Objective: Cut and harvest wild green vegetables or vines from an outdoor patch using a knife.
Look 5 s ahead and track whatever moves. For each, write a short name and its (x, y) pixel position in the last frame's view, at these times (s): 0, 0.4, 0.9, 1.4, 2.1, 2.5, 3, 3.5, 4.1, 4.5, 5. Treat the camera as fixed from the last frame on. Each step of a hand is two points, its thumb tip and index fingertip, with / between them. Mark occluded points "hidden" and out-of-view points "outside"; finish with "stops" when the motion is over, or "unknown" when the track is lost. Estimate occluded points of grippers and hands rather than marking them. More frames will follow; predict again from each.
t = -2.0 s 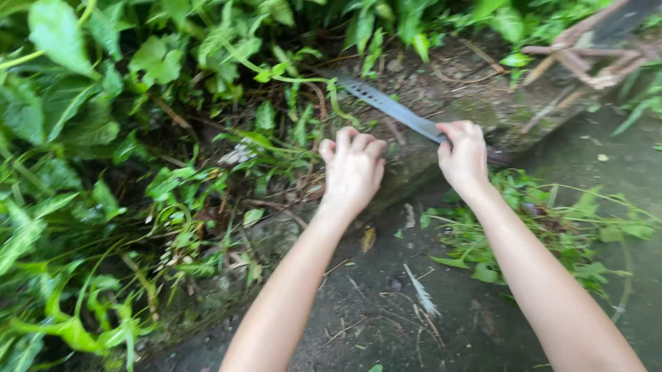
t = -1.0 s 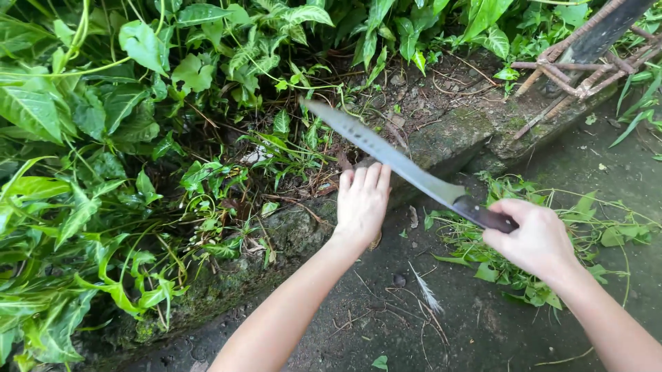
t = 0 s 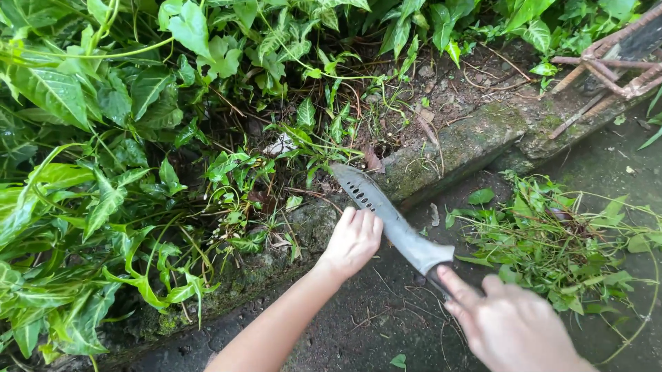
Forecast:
machete with perforated blade and dark handle: (403, 238) (384, 243) (393, 240) (431, 216) (430, 222) (406, 232) (389, 229) (472, 232) (557, 251) (551, 224) (450, 147)
grassy weed tuft with roots: (324, 154) (324, 154) (324, 154) (324, 154) (324, 154) (324, 154) (357, 113) (347, 120) (440, 122) (440, 122) (435, 122)
left hand: (370, 233)/(372, 227) (354, 230)/(355, 225) (360, 227)/(362, 217) (390, 210)/(390, 207) (390, 221)/(390, 216) (376, 227)/(376, 223) (367, 209)/(368, 201) (431, 227)/(434, 217) (406, 169)/(423, 144) (384, 163)/(390, 139) (412, 155)/(402, 136)
right hand: (454, 313)/(446, 278) (415, 317)/(413, 273) (422, 314)/(423, 272) (473, 266)/(461, 229) (485, 282)/(473, 245) (450, 290)/(438, 254) (407, 293)/(418, 261) (552, 297)/(553, 256) outside (620, 295)/(633, 260) (488, 189)/(495, 169)

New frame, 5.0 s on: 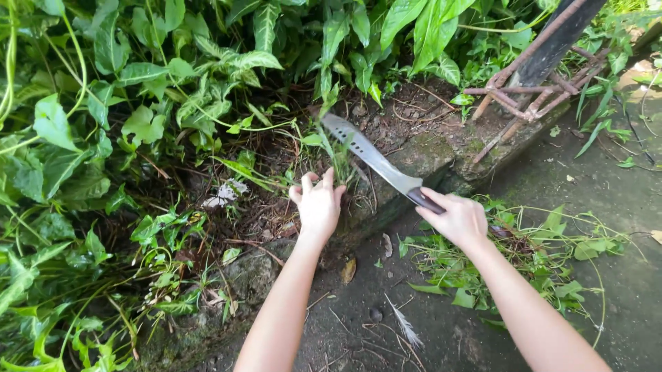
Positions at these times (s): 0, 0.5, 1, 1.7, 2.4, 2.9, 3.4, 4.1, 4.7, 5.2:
grassy weed tuft with roots: (339, 160) (345, 157) (393, 170) (512, 252) hidden hidden hidden hidden hidden hidden
green leafy sprig: (248, 173) (248, 173) (248, 173) (248, 173) (248, 173) (239, 172) (249, 206) (341, 243) (432, 253) (432, 253)
left hand: (343, 186)/(331, 169) (327, 194)/(330, 183) (358, 196)/(360, 192) (448, 239)/(471, 223) (240, 213)/(242, 189) (255, 201)/(255, 186) (271, 234)/(274, 231) (356, 279)/(373, 253) (307, 229)/(310, 219) (287, 219)/(283, 216)
right hand: (422, 210)/(426, 190) (344, 182)/(354, 164) (393, 185)/(400, 184) (512, 240)/(519, 229) (278, 193)/(277, 183) (268, 198)/(268, 186) (288, 229)/(285, 228) (388, 274)/(387, 267) (377, 243)/(374, 229) (293, 214)/(289, 208)

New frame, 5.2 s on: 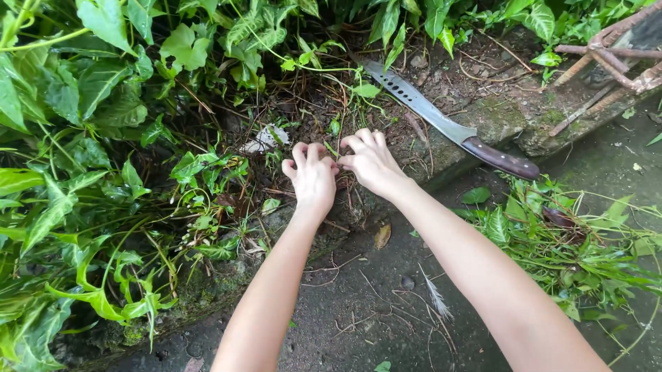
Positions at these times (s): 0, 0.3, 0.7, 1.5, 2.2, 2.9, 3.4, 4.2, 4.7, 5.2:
reddish-brown dead leaf: (355, 160) (347, 161) (372, 170) (405, 254) stops
dark brown clump of plant debris: hidden hidden hidden hidden hidden hidden hidden (413, 158) (580, 253) (528, 258)
left hand: (335, 172)/(331, 167) (342, 163)/(340, 161) (366, 176)/(368, 171) (488, 236)/(507, 222) (352, 188)/(335, 173) (331, 167)/(332, 158) (337, 192)/(331, 174) (405, 165)/(405, 155) (479, 241)/(492, 233) (335, 152)/(324, 151)
right hand: (345, 166)/(340, 159) (355, 163)/(352, 162) (384, 174)/(378, 171) (545, 246)/(556, 222) (365, 177)/(362, 165) (360, 170)/(358, 168) (355, 167)/(353, 165) (418, 164)/(421, 158) (554, 245)/(572, 242) (386, 162)/(382, 152)

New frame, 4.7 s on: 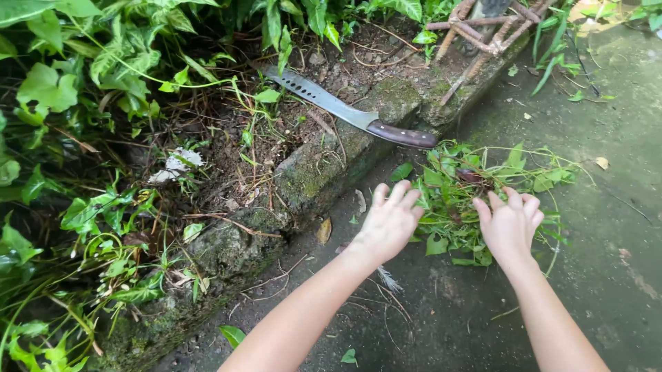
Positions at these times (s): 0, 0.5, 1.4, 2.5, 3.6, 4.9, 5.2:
machete with perforated blade and dark handle: (350, 114) (350, 114) (350, 114) (350, 114) (371, 118) (321, 163) (372, 126)
long reddish-brown vine stem: hidden hidden hidden (227, 163) (181, 196) (210, 191) (283, 171)
dark brown clump of plant debris: (494, 207) (451, 225) stops
left hand: (404, 221)/(414, 211) (251, 171)/(241, 173) (205, 186)/(208, 183) (239, 199)/(228, 205) (158, 227)/(159, 224) (157, 248)/(160, 239) (249, 204)/(250, 196)
right hand: (473, 206)/(487, 198) (298, 170)/(292, 161) (230, 177)/(230, 176) (221, 243)/(223, 240) (404, 144)/(403, 131) (375, 200)/(374, 172) (391, 153)/(391, 132)

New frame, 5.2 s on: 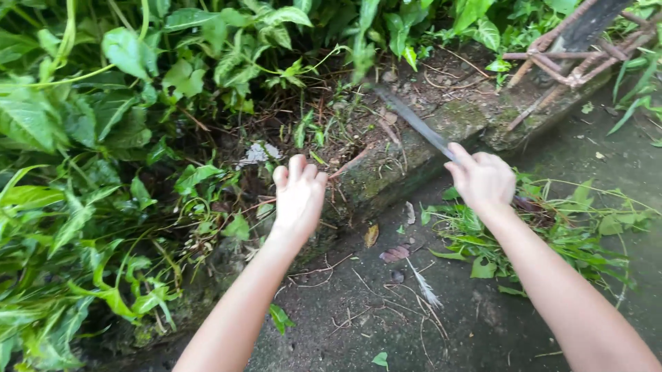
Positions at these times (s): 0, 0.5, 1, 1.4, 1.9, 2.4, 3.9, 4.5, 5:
machete with perforated blade and dark handle: (434, 139) (413, 132) stops
long reddish-brown vine stem: (339, 172) (441, 217) (444, 233) stops
left hand: (318, 189)/(319, 182) (464, 222)/(463, 219) (419, 201)/(419, 198) (336, 148)/(334, 143) (347, 114)/(343, 106) (341, 108)/(334, 102) (421, 141)/(420, 130) (329, 125)/(325, 117) (321, 113)/(320, 114)
right hand: (448, 166)/(452, 147) (541, 182)/(514, 154) (516, 193)/(507, 173) (410, 144)/(408, 132) (387, 108)/(382, 101) (347, 111)/(345, 102) (431, 132)/(427, 120) (341, 120)/(332, 116) (333, 117)/(332, 115)

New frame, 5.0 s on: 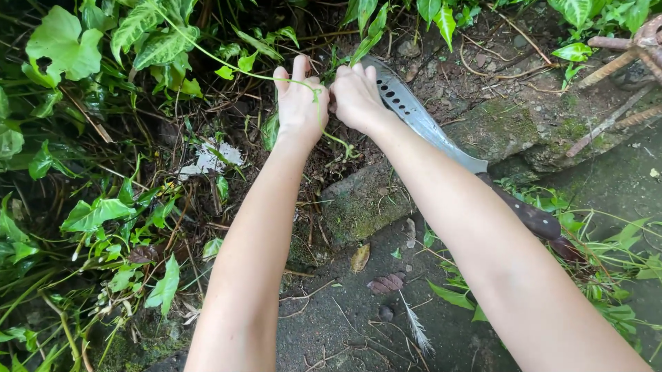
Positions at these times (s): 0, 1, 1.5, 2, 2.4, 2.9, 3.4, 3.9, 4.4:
left hand: (320, 100)/(318, 99) (432, 79)/(432, 71) (624, 290)/(624, 282) (435, 185)/(447, 172) (268, 145)/(264, 126) (279, 133)/(264, 116) (272, 110)/(262, 112) (277, 137)/(266, 135) (480, 270)/(482, 259)
right hand: (338, 106)/(336, 103) (433, 87)/(441, 78) (620, 295)/(628, 287) (502, 199)/(502, 184) (329, 132)/(324, 122) (294, 130)/(286, 114) (294, 97)/(268, 85) (287, 134)/(285, 129) (507, 268)/(509, 261)

